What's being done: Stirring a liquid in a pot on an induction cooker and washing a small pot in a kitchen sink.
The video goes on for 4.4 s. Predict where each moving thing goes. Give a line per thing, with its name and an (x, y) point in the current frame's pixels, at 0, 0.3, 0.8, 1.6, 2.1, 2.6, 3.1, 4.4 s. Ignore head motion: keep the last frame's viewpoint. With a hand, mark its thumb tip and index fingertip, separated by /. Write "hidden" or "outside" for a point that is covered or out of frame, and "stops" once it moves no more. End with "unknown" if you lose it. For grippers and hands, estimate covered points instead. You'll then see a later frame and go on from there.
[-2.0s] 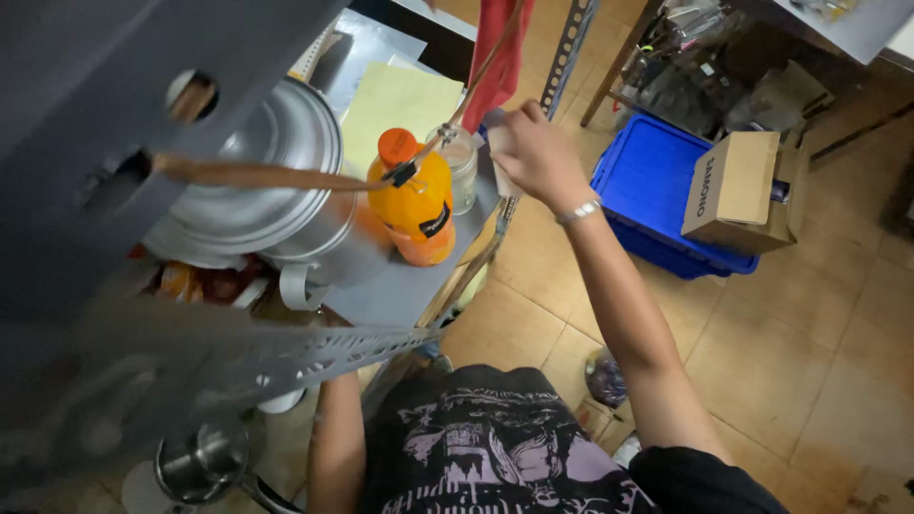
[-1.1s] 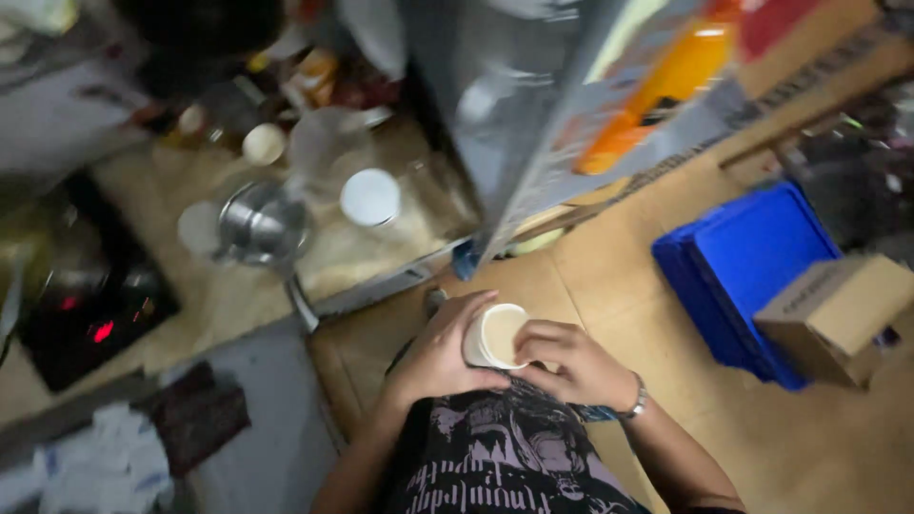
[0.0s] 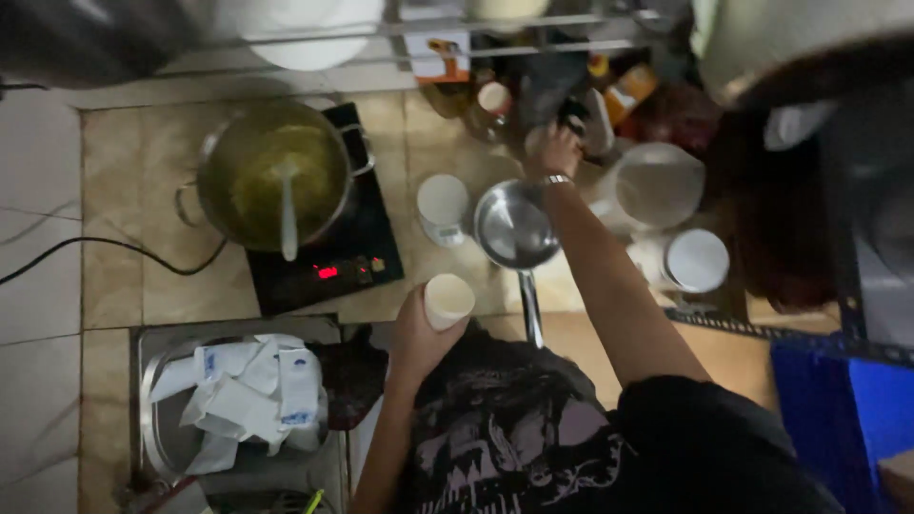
white paper cup: (448, 300) (454, 267) (494, 251) (530, 147) (522, 158) stops
cream paper cup: (543, 140) (534, 177) (510, 234) (538, 135) (536, 147) stops
pale silicone spatula: (287, 211) (287, 211) (287, 211) (287, 211) (285, 200) (286, 179) (336, 190) (319, 228)
left hand: (468, 315)/(436, 283) (465, 282)/(441, 251) (503, 266)/(487, 224) (434, 348)/(423, 337) (385, 353)/(379, 339) (326, 357)/(322, 344) (312, 351)/(308, 340) (308, 343)/(309, 333)
right hand: (519, 157)/(550, 123) (520, 200)/(540, 156) (489, 264)/(497, 208) (501, 160)/(521, 126) (296, 265)/(296, 251) (283, 199)/(283, 182) (331, 206)/(329, 197) (313, 247)/(305, 236)

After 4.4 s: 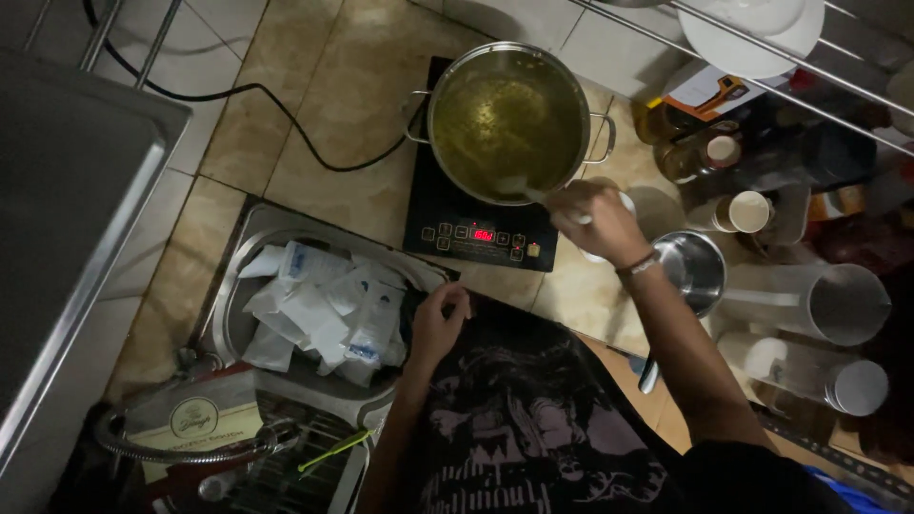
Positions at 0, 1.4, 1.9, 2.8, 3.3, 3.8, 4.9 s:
pale silicone spatula: (543, 198) (526, 169) (525, 142) (519, 132) (544, 168) (525, 198) (572, 146)
left hand: (466, 299)/(464, 288) outside outside (526, 20)/outside (419, 242)/(433, 239) (414, 280)/(427, 284) (453, 325)/(454, 309)
right hand: (552, 218)/(546, 203) (545, 207)/(543, 186) (532, 176)/(534, 160) (532, 164)/(527, 144) (564, 190)/(557, 178) (541, 215)/(533, 203) (588, 164)/(580, 156)

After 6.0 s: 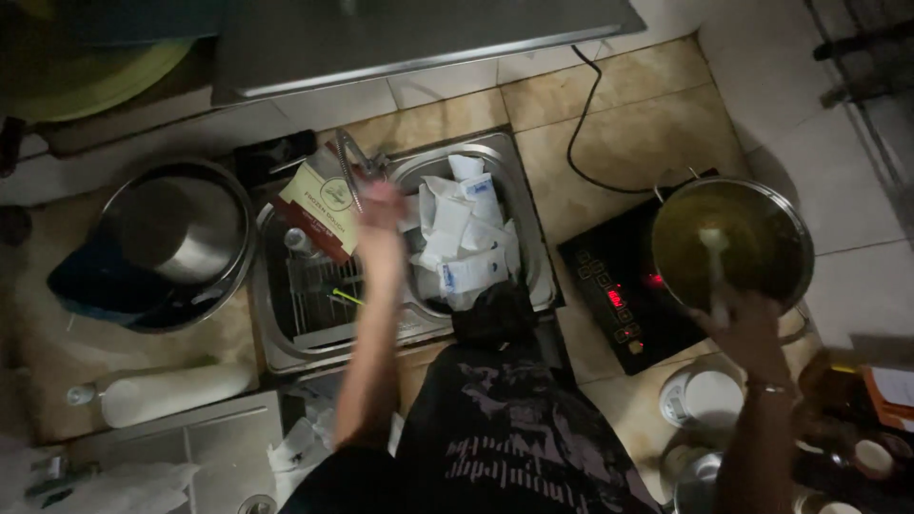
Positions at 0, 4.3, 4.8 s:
pale silicone spatula: (715, 271) (798, 307) hidden
left hand: (387, 204)/(391, 198) outside (899, 321)/outside

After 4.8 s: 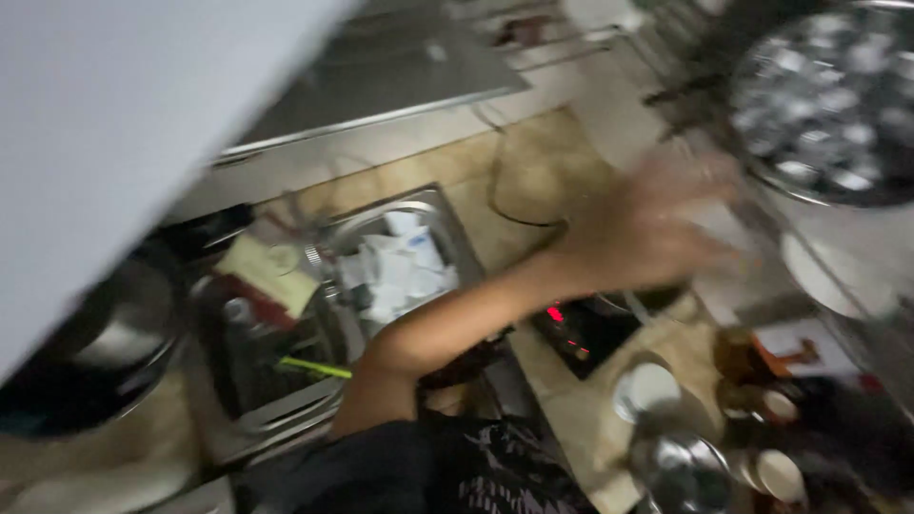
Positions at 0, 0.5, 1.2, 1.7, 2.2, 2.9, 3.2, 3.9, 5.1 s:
stack of metal baking trays: (393, 79) hidden hidden hidden hidden (515, 283) (544, 296) (538, 323) outside
left hand: (731, 268)/(737, 232) (262, 194)/(264, 168) (211, 214)/(211, 193) (170, 255)/(167, 235) (142, 257)/(137, 237) (142, 295)/(132, 281) (133, 307)/(121, 293) (50, 316)/(29, 301) (426, 389)/(475, 352)

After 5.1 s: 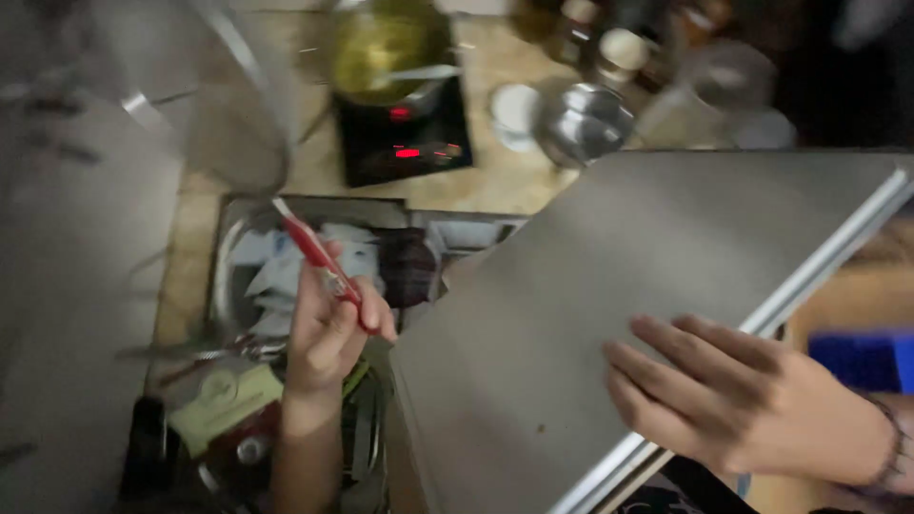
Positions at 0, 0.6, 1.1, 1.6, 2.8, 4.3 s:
stack of metal baking trays: (614, 314) outside outside outside outside outside
mesh strainer with red handle: (214, 100) (622, 175) outside outside outside hidden
left hand: (343, 304)/(339, 243) (673, 302)/(688, 291) outside outside outside outside

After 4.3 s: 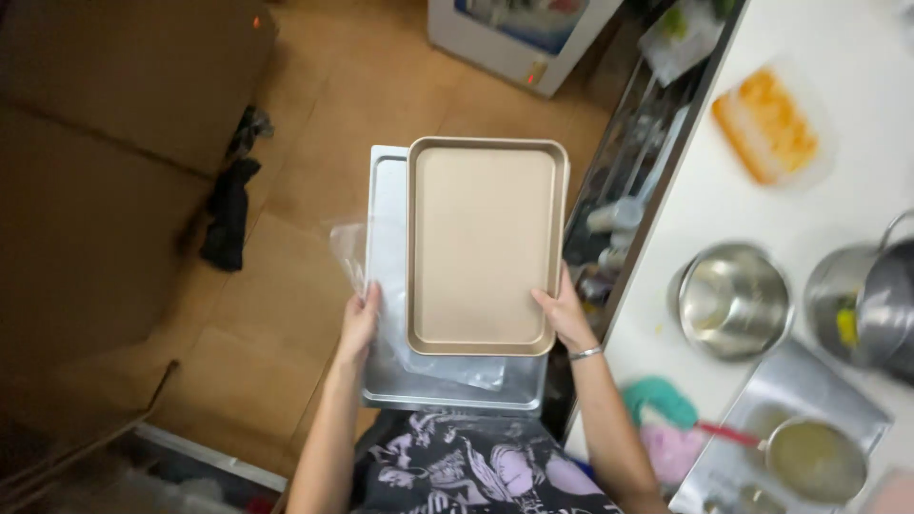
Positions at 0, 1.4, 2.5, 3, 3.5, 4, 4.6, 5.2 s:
stack of metal baking trays: (468, 268) outside outside outside outside outside hidden hidden
clear plastic piping bag: (383, 293) outside outside outside outside (558, 172) outside outside
left hand: (382, 285)/(393, 293) outside outside outside outside (542, 146)/(541, 159) (439, 471)/(428, 475) outside
right hand: (535, 286)/(548, 251) (726, 31)/(733, 31) (794, 40)/(798, 61) outside outside (539, 206)/(547, 211) (386, 510)/outside outside

